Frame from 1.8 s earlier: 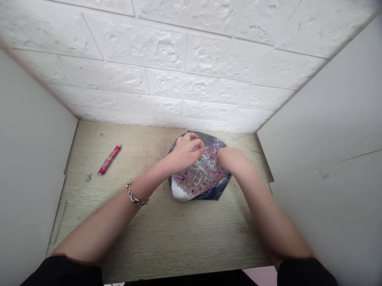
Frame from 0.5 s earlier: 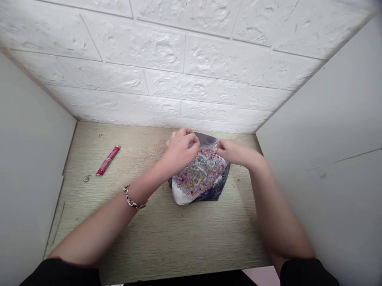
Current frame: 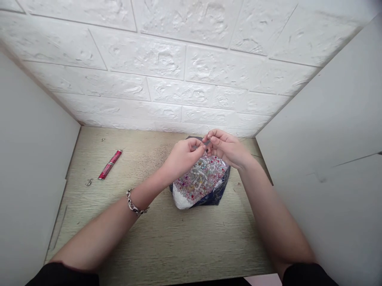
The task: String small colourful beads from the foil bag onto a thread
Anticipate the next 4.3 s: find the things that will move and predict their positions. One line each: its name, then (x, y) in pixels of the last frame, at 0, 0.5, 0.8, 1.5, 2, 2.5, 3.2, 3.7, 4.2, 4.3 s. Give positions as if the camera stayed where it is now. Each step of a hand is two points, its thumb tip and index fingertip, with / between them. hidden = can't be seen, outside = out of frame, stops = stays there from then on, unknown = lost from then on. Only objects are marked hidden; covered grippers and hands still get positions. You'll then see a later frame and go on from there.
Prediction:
thin clear beading thread: (204, 146) (203, 142) (202, 141) stops
left hand: (206, 147)/(205, 153) (204, 142)/(207, 145) (203, 140)/(206, 143) (204, 140)/(206, 145) (203, 139)/(205, 144) (203, 139)/(205, 143) (202, 138)/(201, 146) stops
right hand: (210, 138)/(209, 139) (205, 141)/(206, 140) stops

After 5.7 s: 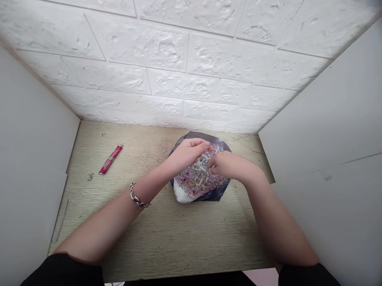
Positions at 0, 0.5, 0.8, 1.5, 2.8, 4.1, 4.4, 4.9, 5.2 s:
thin clear beading thread: (209, 145) (208, 154) (207, 149) (206, 147) (204, 144) stops
left hand: (211, 144)/(212, 153) (209, 152)/(208, 161) (207, 148)/(208, 156) (204, 148)/(208, 155) (203, 142)/(203, 147) stops
right hand: (214, 171)/(217, 176) (211, 180)/(209, 182) (207, 170)/(199, 163) (212, 177)/(208, 179) (206, 181)/(203, 179) (198, 185)/(201, 179) (196, 174)/(200, 172) (205, 184)/(202, 187) (203, 183)/(201, 188)

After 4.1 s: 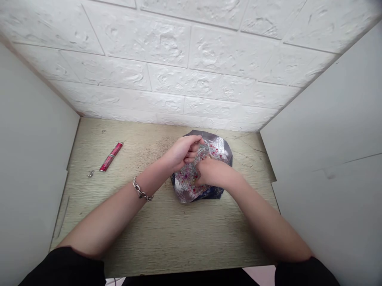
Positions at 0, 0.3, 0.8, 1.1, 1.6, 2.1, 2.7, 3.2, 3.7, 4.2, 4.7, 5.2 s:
small orange bead: hidden hidden hidden hidden hidden hidden (197, 175) (205, 137) stops
right hand: (199, 183)/(202, 177) (197, 171)/(201, 169) (206, 182)/(203, 184) (204, 181)/(202, 185) (206, 178)/(201, 183) (202, 177)/(200, 182) (201, 176)/(200, 179) (208, 132)/(207, 139) (207, 136)/(204, 136) stops

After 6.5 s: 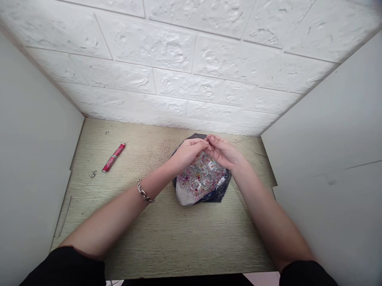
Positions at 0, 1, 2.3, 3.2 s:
right hand: (210, 139)/(208, 138) (210, 140)/(208, 139) (210, 147)/(212, 147) (215, 138)/(218, 147)

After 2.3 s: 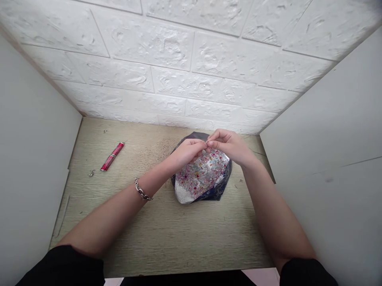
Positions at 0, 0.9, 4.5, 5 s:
right hand: (208, 145)/(211, 145) (214, 136)/(216, 146) (217, 172)/(212, 170) (217, 175)/(214, 172)

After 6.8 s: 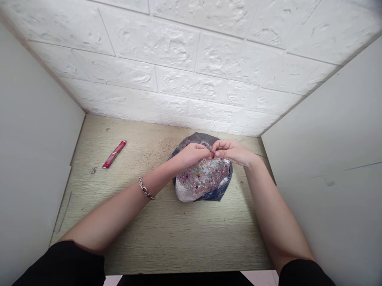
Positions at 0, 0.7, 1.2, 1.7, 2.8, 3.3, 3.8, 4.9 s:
thin clear beading thread: (211, 153) (211, 155) (211, 155) (211, 156) (210, 155) (211, 154) (212, 143) (216, 134)
small purple bead: (213, 154) (213, 155) (213, 155) (212, 157) (211, 156) (212, 154) (213, 143) hidden
left hand: (211, 156)/(205, 159) (210, 158)/(203, 159) (210, 159)/(202, 159) (210, 160)/(202, 159) (210, 159)/(203, 159) (213, 155)/(203, 158) (215, 144)/(211, 152) (216, 132)/(212, 142)
right hand: (215, 156)/(212, 153) (214, 157)/(211, 154) (214, 157)/(211, 155) (213, 158)/(211, 156) (213, 159)/(209, 157) (211, 156)/(211, 156) (216, 144)/(215, 148) (237, 132)/(238, 114)

